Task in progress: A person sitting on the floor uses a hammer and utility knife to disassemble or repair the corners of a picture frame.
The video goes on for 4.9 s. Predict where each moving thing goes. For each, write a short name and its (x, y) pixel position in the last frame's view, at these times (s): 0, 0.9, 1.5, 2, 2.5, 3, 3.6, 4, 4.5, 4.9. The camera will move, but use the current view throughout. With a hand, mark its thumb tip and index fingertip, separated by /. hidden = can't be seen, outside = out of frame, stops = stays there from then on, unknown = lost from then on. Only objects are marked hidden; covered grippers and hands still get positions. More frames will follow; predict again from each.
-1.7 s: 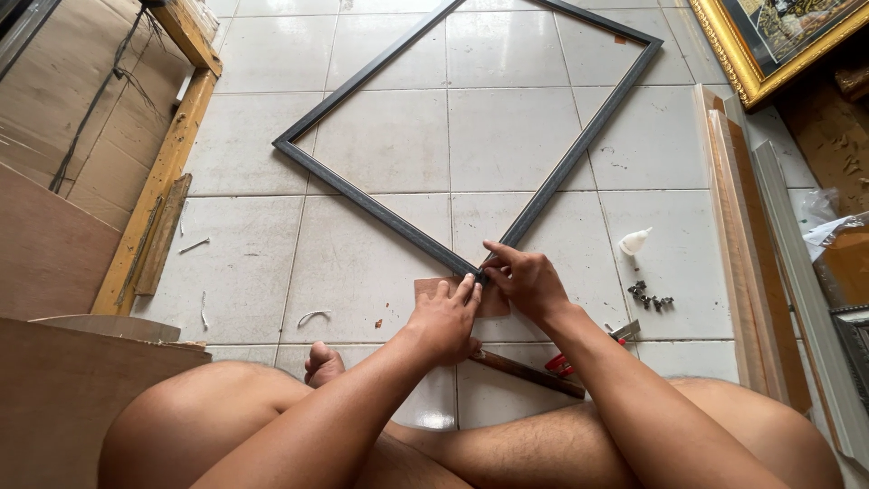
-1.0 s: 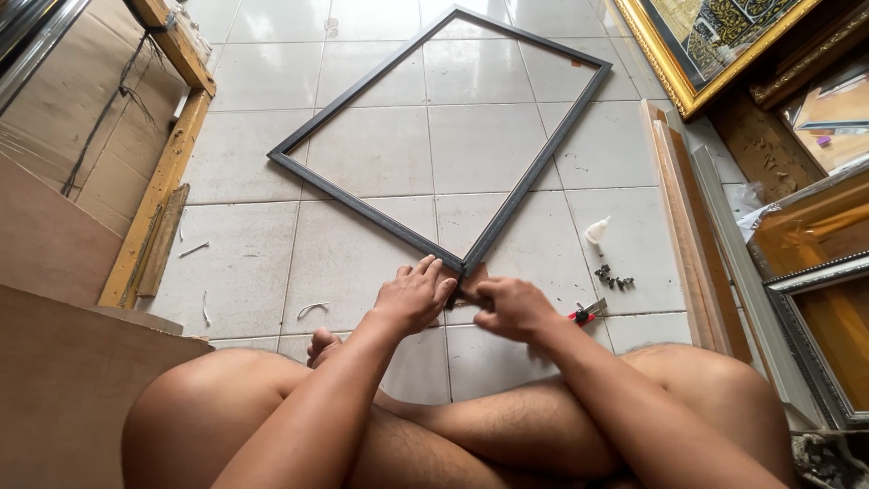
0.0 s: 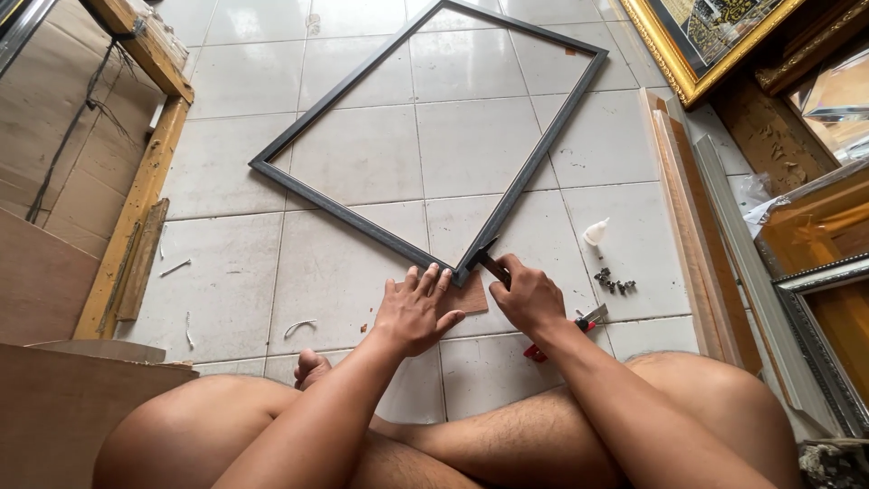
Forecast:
wooden-handled hammer: (501, 274) (490, 273) (476, 288) (474, 287) (487, 256) (473, 282) (481, 284) (470, 329) (501, 341) (501, 341)
left hand: (459, 311)/(446, 274) (473, 321)/(455, 283) (459, 323)/(463, 289) (455, 325)/(463, 291) (455, 326)/(464, 288) (454, 323)/(461, 289) (453, 322)/(463, 293) (452, 295)/(451, 268) (458, 307)/(456, 275) (460, 313)/(458, 279)
right hand: (499, 285)/(497, 273) (493, 281)/(481, 258) (479, 286)/(463, 260) (478, 286)/(461, 261) (484, 262)/(481, 230) (476, 285)/(463, 258) (475, 293)/(476, 279) (477, 335)/(472, 325) (645, 265)/(648, 258) (622, 282)/(628, 276)

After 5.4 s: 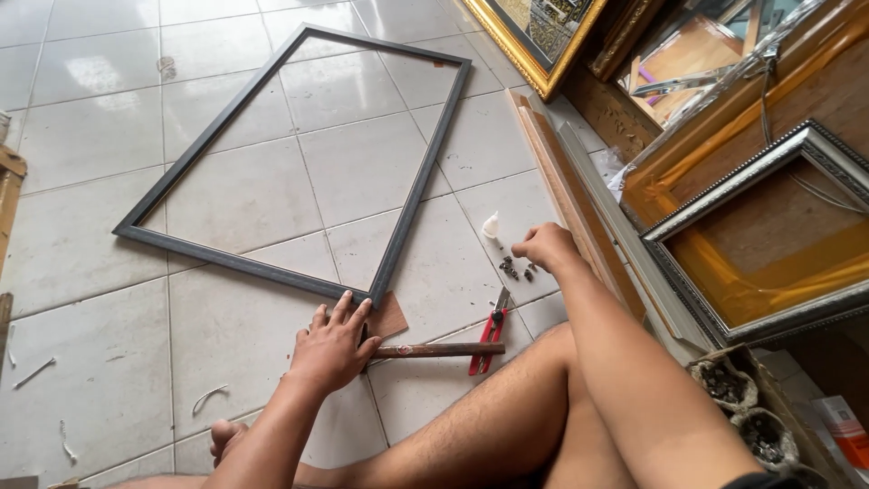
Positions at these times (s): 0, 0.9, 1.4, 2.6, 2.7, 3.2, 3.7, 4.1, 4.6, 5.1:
wooden-handled hammer: (428, 350) (428, 350) (428, 350) (428, 350) (428, 350) (428, 350) (428, 350) (393, 332) (390, 286) (397, 264)
small metal V-nail: (515, 253) (442, 275) (421, 274) (369, 297) (368, 297) (366, 295) hidden hidden hidden hidden
left hand: (377, 339)/(368, 303) (378, 333)/(364, 297) (371, 335)/(353, 299) (372, 339)/(353, 298) (372, 338)/(353, 299) (372, 338)/(359, 299) (367, 323)/(352, 297) (335, 340)/(353, 299) (340, 358)/(352, 301) (344, 365)/(353, 301)
right hand: (512, 256)/(521, 253) (452, 279)/(442, 276) (421, 275)/(421, 273) (378, 295)/(371, 288) (375, 294)/(367, 287) (375, 294)/(364, 293) (369, 304)/(370, 297) (386, 347)/(378, 336) (383, 284)/(370, 263) (381, 266)/(381, 252)

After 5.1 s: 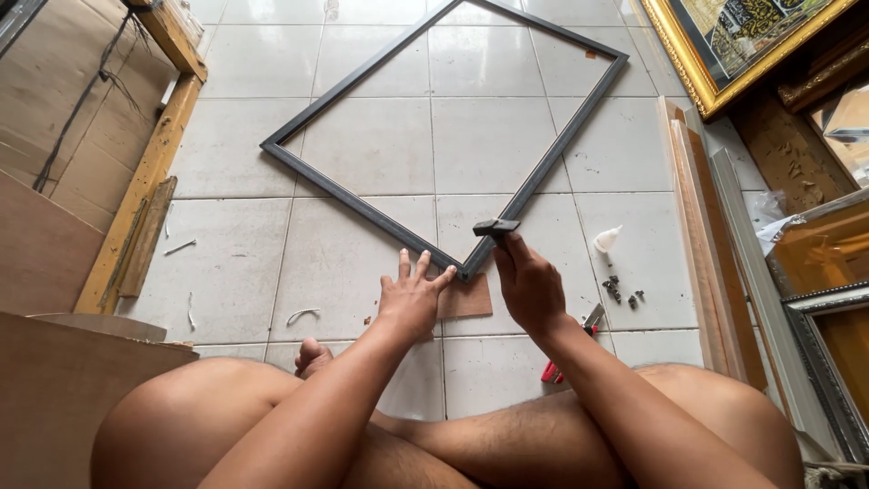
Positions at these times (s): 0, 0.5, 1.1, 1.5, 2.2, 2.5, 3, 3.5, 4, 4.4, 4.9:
black picture frame: (448, 118) (448, 118) (448, 118) (448, 118) (444, 125) (479, 123) (493, 129) (457, 136) (424, 124) (409, 107) (415, 101)
wooden-handled hammer: (506, 250) (484, 283) (486, 282) (484, 315) (505, 353) stops
left hand: (427, 329)/(451, 271) (427, 330)/(451, 271) (428, 328)/(451, 271) (427, 299)/(450, 260) (448, 295)/(442, 274) (468, 290)/(473, 270) (292, 212)/(284, 184) (426, 201)/(415, 195) (345, 173)/(316, 175) (427, 225)/(403, 203) (435, 333)/(451, 269)
right hand: (496, 247)/(498, 233) (481, 276)/(473, 267) (481, 272)/(477, 262) (478, 317)/(491, 328) (476, 274)/(481, 276) (535, 205)/(514, 217) (590, 183)/(562, 187) (485, 231)/(469, 219) (587, 266)/(573, 273) (510, 237)/(502, 246) (503, 260)/(508, 248)

